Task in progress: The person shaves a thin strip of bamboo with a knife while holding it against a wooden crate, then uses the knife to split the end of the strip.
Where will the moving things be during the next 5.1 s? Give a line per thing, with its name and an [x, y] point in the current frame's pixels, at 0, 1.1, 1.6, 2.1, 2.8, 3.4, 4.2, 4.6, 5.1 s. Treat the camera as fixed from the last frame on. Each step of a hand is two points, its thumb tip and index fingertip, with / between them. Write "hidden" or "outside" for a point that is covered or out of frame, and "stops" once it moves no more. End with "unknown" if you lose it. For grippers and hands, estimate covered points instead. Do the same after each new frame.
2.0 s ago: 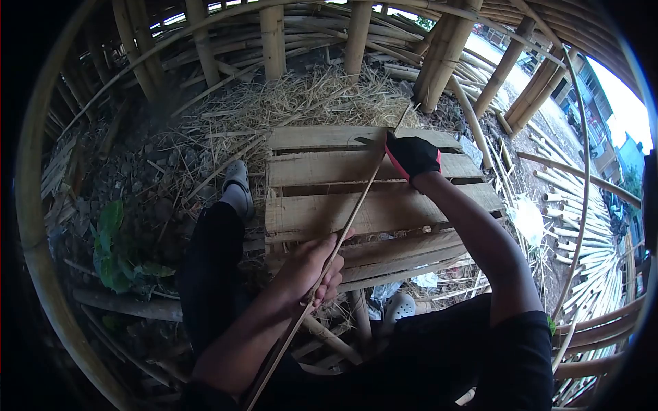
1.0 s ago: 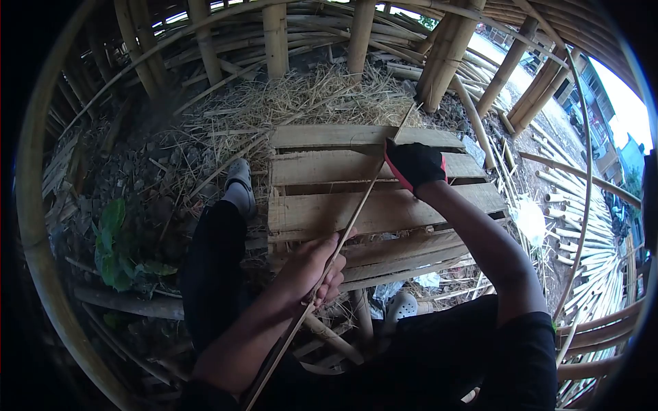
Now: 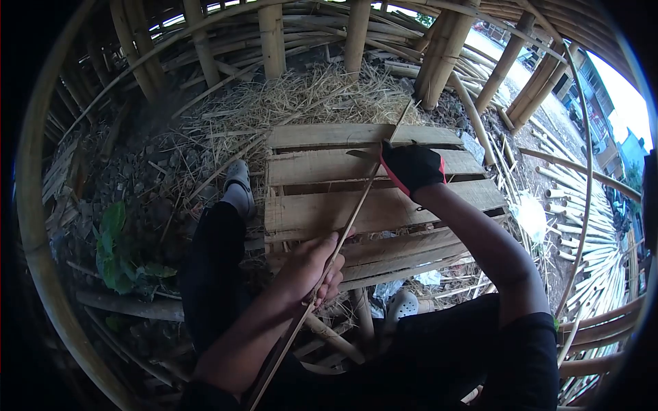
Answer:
knife: [373, 157] [362, 170] [367, 162] [351, 218] [342, 213] [355, 183] [379, 164] [391, 143] [410, 132]
left hand: [333, 231]/[354, 238] [329, 229]/[354, 233] [327, 234]/[349, 230] [325, 241]/[349, 241] [321, 240]/[324, 260] [328, 240]/[333, 258] unknown
right hand: [386, 141]/[399, 167] [374, 155]/[388, 179] [370, 175]/[381, 166] [364, 231]/[353, 220] [356, 205]/[352, 196] [365, 173]/[370, 175] [382, 154]/[397, 168] [400, 143]/[407, 149] [410, 125]/[427, 146]

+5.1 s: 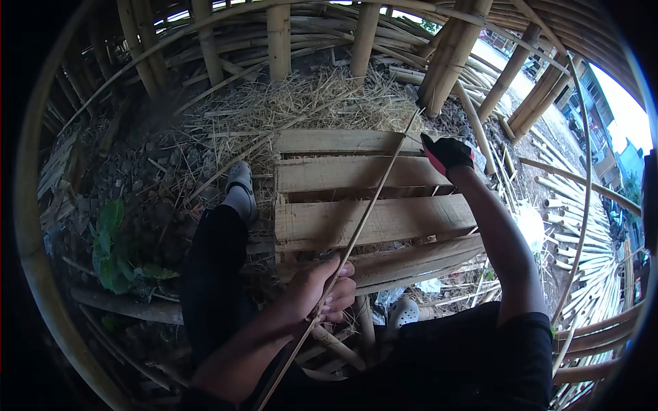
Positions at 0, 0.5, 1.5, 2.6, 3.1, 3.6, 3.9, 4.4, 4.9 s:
knife: [419, 142] [399, 155] [398, 160] [399, 168] [389, 176] [403, 149] [403, 145] [404, 134] [447, 142]
right hand: [421, 135]/[435, 156] [408, 152]/[422, 171] [405, 148]/[413, 158] [406, 179]/[414, 177] [400, 181]/[402, 173] [405, 154]/[417, 152] [405, 149]/[419, 148] [407, 138]/[417, 138] [450, 140]/[454, 144]

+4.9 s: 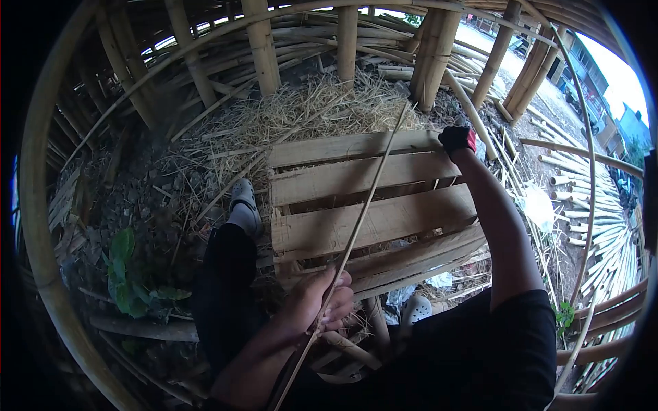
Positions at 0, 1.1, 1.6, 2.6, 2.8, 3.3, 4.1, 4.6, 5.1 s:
thin bamboo strip: [355, 232] [355, 232] [355, 228] [354, 231] [359, 232] [359, 230] [371, 233] [369, 235] hidden
knife: [440, 134] [393, 129] [399, 109] [395, 129] [399, 131] [428, 122] [402, 104] [402, 132] [406, 130]
left hand: [339, 264]/[342, 287] [335, 257]/[340, 282] [332, 256]/[339, 280] [343, 271]/[345, 288] [347, 275]/[346, 294] [347, 272]/[337, 294] [361, 279]/[349, 300] [359, 279]/[350, 297] unknown
right hand: [442, 131]/[448, 135] [399, 131]/[402, 127] [400, 116]/[402, 121] [395, 129]/[402, 134] [401, 132]/[406, 135] [430, 124]/[434, 128] [398, 107]/[409, 99] [404, 137]/[411, 139] [407, 138]/[414, 138]

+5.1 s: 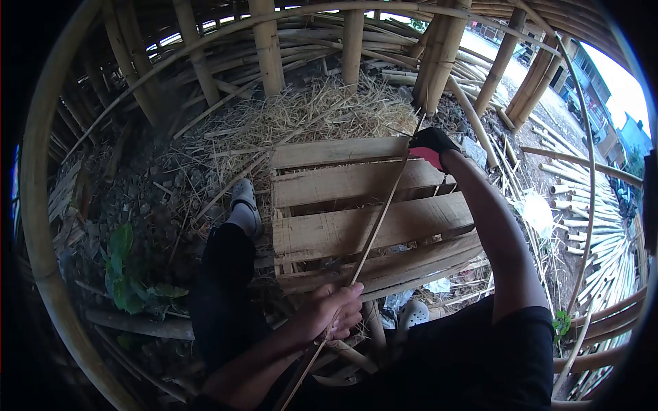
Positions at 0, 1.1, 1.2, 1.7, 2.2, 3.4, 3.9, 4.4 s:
knife: [408, 136] [424, 102] [413, 110] [397, 140] [375, 150] [408, 149] [398, 154] [382, 178]
right hand: [410, 143]/[416, 144] [429, 99]/[425, 98] [419, 116]/[416, 113] [404, 141]/[395, 136] [390, 143]/[376, 140] [413, 142]/[417, 155] [410, 147]/[418, 159] [397, 162]/[408, 184]

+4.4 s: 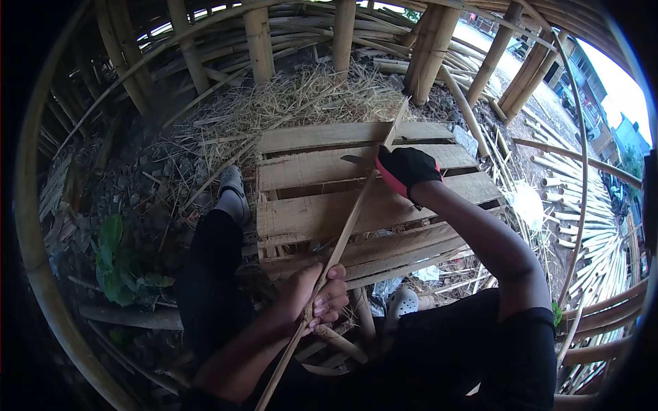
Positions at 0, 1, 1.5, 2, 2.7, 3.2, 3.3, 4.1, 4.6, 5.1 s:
knife: [369, 162] [385, 137] [368, 161] [357, 177] [376, 156] [354, 197] [352, 200] [363, 189] [352, 211] [337, 225]
left hand: [328, 256]/[332, 276] [330, 248]/[335, 272] [326, 249]/[331, 269] [327, 246]/[332, 265] [332, 246]/[338, 266] [332, 247]/[336, 265] [332, 247]/[336, 264] [340, 240]/[348, 265] stops
right hand: [383, 147]/[396, 169] [398, 128]/[407, 146] [380, 147]/[394, 169] [369, 157]/[387, 180] [386, 140]/[397, 163] [364, 179]/[383, 203] [365, 176]/[383, 203] [373, 167]/[388, 193] [368, 195]/[373, 194] [344, 205]/[360, 222]

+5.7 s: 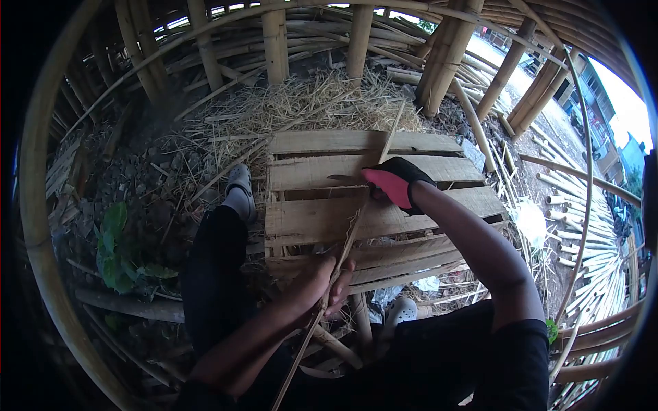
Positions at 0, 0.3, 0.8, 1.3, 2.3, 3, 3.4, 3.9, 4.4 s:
thin bamboo strip: [355, 230] [352, 224] [368, 204] [368, 213] [367, 217] stops
knife: [358, 180] [371, 162] [398, 149] [383, 174] [375, 186] [366, 198] stops
left hand: [335, 251]/[352, 267] [326, 245]/[348, 270] [330, 246]/[332, 276] [335, 246]/[339, 274] [335, 249]/[341, 275] [333, 247]/[342, 273] [337, 252]/[346, 277] [338, 254]/[345, 279] [339, 248]/[348, 274]
right hand: [366, 170]/[372, 185] [379, 153]/[382, 168] [407, 139]/[411, 157] [394, 158]/[404, 178] [386, 167]/[399, 194] [378, 179]/[392, 202] [380, 187]/[386, 200] [382, 172]/[395, 196] [381, 181]/[393, 210]

